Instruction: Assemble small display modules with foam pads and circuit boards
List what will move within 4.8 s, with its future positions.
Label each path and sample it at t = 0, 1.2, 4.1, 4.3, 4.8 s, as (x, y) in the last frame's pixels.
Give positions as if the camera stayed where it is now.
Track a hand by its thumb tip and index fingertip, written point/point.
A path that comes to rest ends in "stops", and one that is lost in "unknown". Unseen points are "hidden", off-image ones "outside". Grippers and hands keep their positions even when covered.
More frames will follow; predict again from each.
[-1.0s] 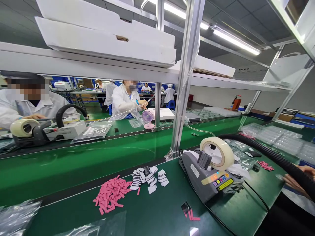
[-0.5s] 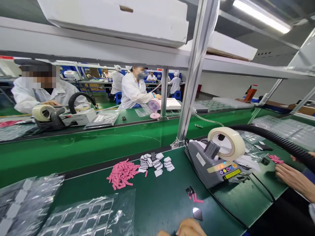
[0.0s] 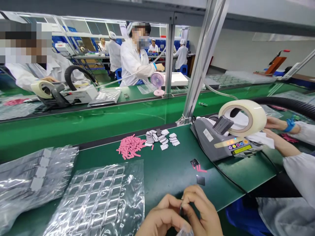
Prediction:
dark LCD glass panel: (181, 208) hidden (180, 214) (180, 213) (169, 196)
clear plastic display frame: hidden outside hidden outside (155, 212)
right hand: (186, 204)/(186, 212) (182, 220)/(177, 203) (186, 208)/(185, 212) (187, 204)/(186, 212) (195, 225)/outside

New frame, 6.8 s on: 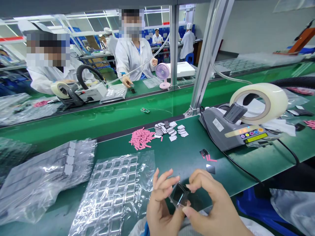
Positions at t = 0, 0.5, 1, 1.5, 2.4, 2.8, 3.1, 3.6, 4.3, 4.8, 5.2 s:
dark LCD glass panel: (180, 195) (172, 180) (175, 197) (175, 204) (186, 207) (169, 203) (152, 193) (159, 191) (180, 210) (187, 220) (183, 210)
clear plastic display frame: (179, 196) (173, 181) (175, 197) (175, 204) (187, 208) (169, 203) (152, 193) (159, 191) (181, 210) (188, 220) (184, 210)
pink foam strip: (213, 160) (213, 160) (212, 160) (213, 162) (182, 196) (166, 192) (147, 184) (153, 182) (176, 199) (184, 207) (180, 197)
white backlight pad: hidden hidden hidden hidden hidden hidden hidden (173, 135) (188, 192) (197, 201) (192, 191)
left hand: (182, 198)/(175, 194) (175, 183)/(170, 175) (164, 192)/(182, 183) (167, 199)/(183, 190) (185, 206)/(200, 196) (162, 196)/(176, 192) (145, 188)/(159, 182) (151, 186)/(163, 180) (174, 209)/(188, 200) (178, 219)/(192, 212) (176, 206)/(188, 202)
right hand: (187, 202)/(195, 199) (179, 198)/(183, 181) (214, 160)/(213, 163) (216, 162)/(215, 164) (194, 193)/(192, 201) (173, 171)/(172, 175) (166, 141)/(168, 138) (168, 140)/(171, 136) (199, 198)/(183, 192) (195, 195)/(186, 189) (207, 199)/(203, 205)

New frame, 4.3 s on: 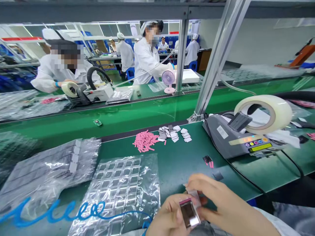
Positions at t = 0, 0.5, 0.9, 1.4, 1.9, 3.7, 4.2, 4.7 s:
dark LCD glass panel: (188, 214) (196, 223) (192, 213) (194, 210) (194, 209) hidden hidden (209, 193)
clear plastic display frame: (189, 214) (197, 223) (193, 213) (194, 209) (194, 208) hidden hidden (209, 193)
pink foam strip: (185, 202) (196, 210) (193, 199) (196, 195) (196, 195) hidden hidden (214, 182)
white backlight pad: (194, 197) (205, 206) (201, 195) (204, 191) (212, 192) hidden hidden (210, 198)
piece of clear tape: hidden hidden hidden hidden hidden hidden (254, 151) (241, 200)
left hand: (183, 212)/(195, 204) (187, 221)/(201, 216) (185, 208)/(196, 206) (187, 204)/(200, 201) (191, 203)/(204, 203) unknown
right hand: (205, 205)/(190, 197) (202, 200)/(193, 193) (215, 204)/(211, 211) (212, 194)/(208, 204) (220, 193)/(210, 192) (243, 224)/(227, 214) (263, 146)/(256, 146) (253, 203)/(243, 195)

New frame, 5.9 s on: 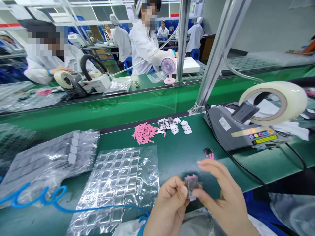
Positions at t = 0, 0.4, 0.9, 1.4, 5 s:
dark LCD glass panel: (192, 187) (164, 210) (127, 189) hidden hidden
clear plastic display frame: (192, 187) (165, 212) (129, 187) (160, 171) (158, 169)
pink foam strip: (191, 178) (163, 180) (129, 183) hidden hidden
white backlight pad: (192, 193) (165, 214) (129, 188) (160, 170) (158, 168)
left hand: (189, 186)/(186, 194) (159, 207)/(156, 214) (126, 188)/(128, 190) (158, 178)/(165, 179) unknown
right hand: (195, 189)/(199, 175) (167, 199)/(172, 204) (168, 174)/(169, 178) (197, 178)/(197, 182) unknown

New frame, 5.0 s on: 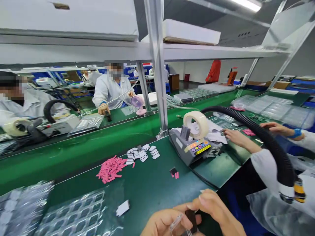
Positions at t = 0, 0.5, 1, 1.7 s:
dark LCD glass panel: hidden outside (147, 232) (152, 225)

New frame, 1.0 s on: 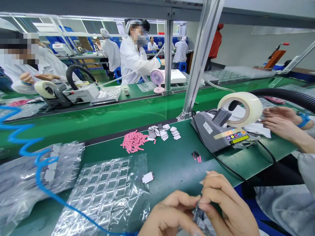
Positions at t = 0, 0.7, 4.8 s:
dark LCD glass panel: (198, 210) (201, 204) (197, 202)
clear plastic display frame: hidden (198, 224) (206, 226)
left hand: outside (202, 234)/(207, 217) outside/(206, 215)
right hand: (202, 200)/(202, 208) (212, 205)/(214, 216) (213, 205)/(212, 215)

